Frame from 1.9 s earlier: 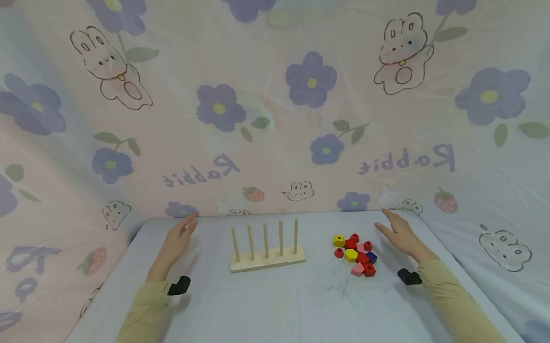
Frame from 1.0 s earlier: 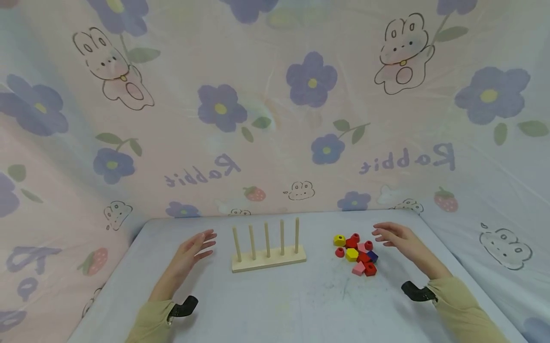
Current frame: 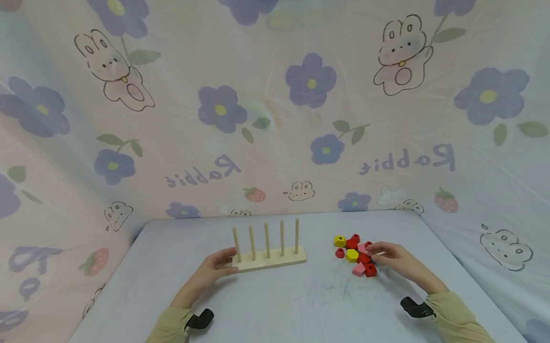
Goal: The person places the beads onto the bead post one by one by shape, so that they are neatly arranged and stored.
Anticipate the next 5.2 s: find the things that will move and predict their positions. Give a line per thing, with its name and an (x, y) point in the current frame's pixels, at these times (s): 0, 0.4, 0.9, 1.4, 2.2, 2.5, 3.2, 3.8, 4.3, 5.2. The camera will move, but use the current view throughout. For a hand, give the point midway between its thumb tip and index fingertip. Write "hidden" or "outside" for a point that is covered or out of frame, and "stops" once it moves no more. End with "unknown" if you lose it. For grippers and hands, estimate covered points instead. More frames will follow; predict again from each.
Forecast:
wooden base with five posts: (269, 259) (269, 259) (270, 260) (278, 259) (284, 257) stops
red square bead: (370, 271) (370, 271) (370, 272) (367, 260) (280, 219) (261, 221) (251, 225) (254, 248) (255, 253) (255, 253)
left hand: (237, 262) (238, 263) (240, 261) (249, 260) (255, 258) stops
right hand: (373, 255) (371, 265) (371, 273) (368, 261) (282, 221) (261, 222) (251, 224) (258, 247) (262, 249) (306, 250)

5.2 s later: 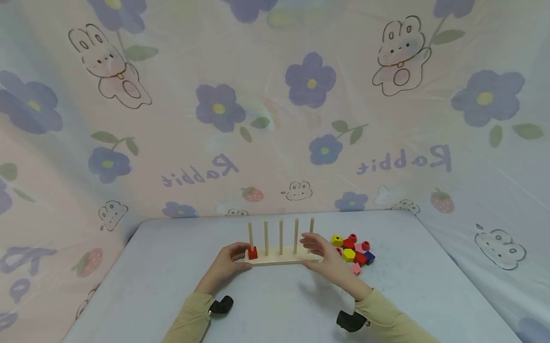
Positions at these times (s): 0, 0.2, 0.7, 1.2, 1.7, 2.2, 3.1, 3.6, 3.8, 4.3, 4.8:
dark blue square bead: (370, 257) (370, 257) (370, 257) (369, 257) (371, 255) (373, 256) (326, 213) (276, 210) (265, 211) (251, 217) (249, 222)
right hand: (304, 250) (329, 245) (370, 251) (371, 259) (373, 257) (375, 258) (330, 214) (279, 209) (268, 210) (253, 217) (251, 223)

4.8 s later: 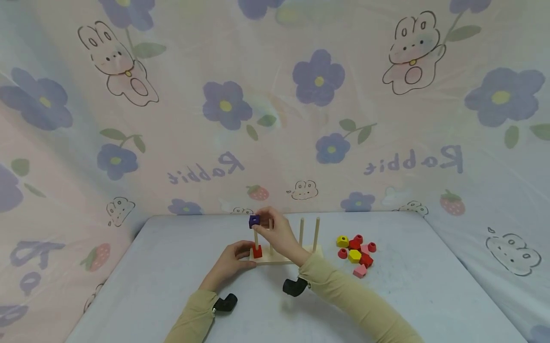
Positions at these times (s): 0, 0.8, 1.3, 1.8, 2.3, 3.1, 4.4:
dark blue square bead: (254, 221) (257, 247) stops
right hand: (257, 222) (261, 245) (267, 245) (295, 250) (342, 244) (371, 257) (376, 254)

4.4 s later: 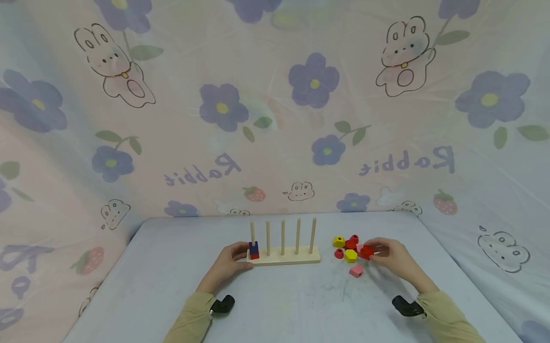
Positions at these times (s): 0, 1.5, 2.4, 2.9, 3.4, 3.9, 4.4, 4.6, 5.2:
red square bead: (366, 252) (260, 218) (253, 234) (253, 244) stops
right hand: (371, 253) (264, 219) (257, 234) (258, 244) (271, 249) (303, 261) (345, 267) (355, 270) (357, 271)

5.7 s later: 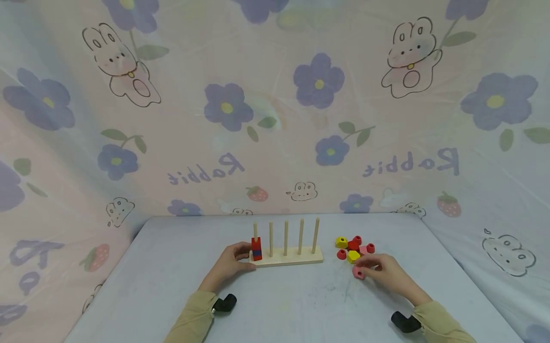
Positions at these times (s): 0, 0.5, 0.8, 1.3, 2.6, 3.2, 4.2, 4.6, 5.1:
pink triangular bead: (358, 272) (359, 270) (358, 268) (340, 245) (274, 220) (271, 226) (271, 251) stops
right hand: (360, 269) (361, 268) (359, 270) (342, 246) (274, 220) (273, 225) (277, 247) (285, 249) (320, 257)

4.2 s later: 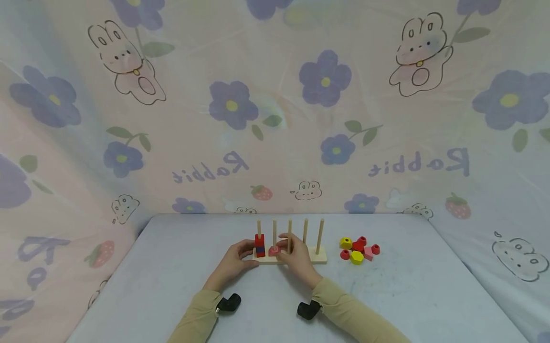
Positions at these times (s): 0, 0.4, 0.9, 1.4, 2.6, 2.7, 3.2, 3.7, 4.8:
pink triangular bead: (368, 252) (368, 252) (368, 252) (368, 252) (369, 254) (369, 255) (368, 258) (369, 251) (336, 220)
right hand: (280, 247) (289, 249) (324, 258) (366, 244) (369, 257) (369, 257) (369, 260) (372, 253) (337, 222)

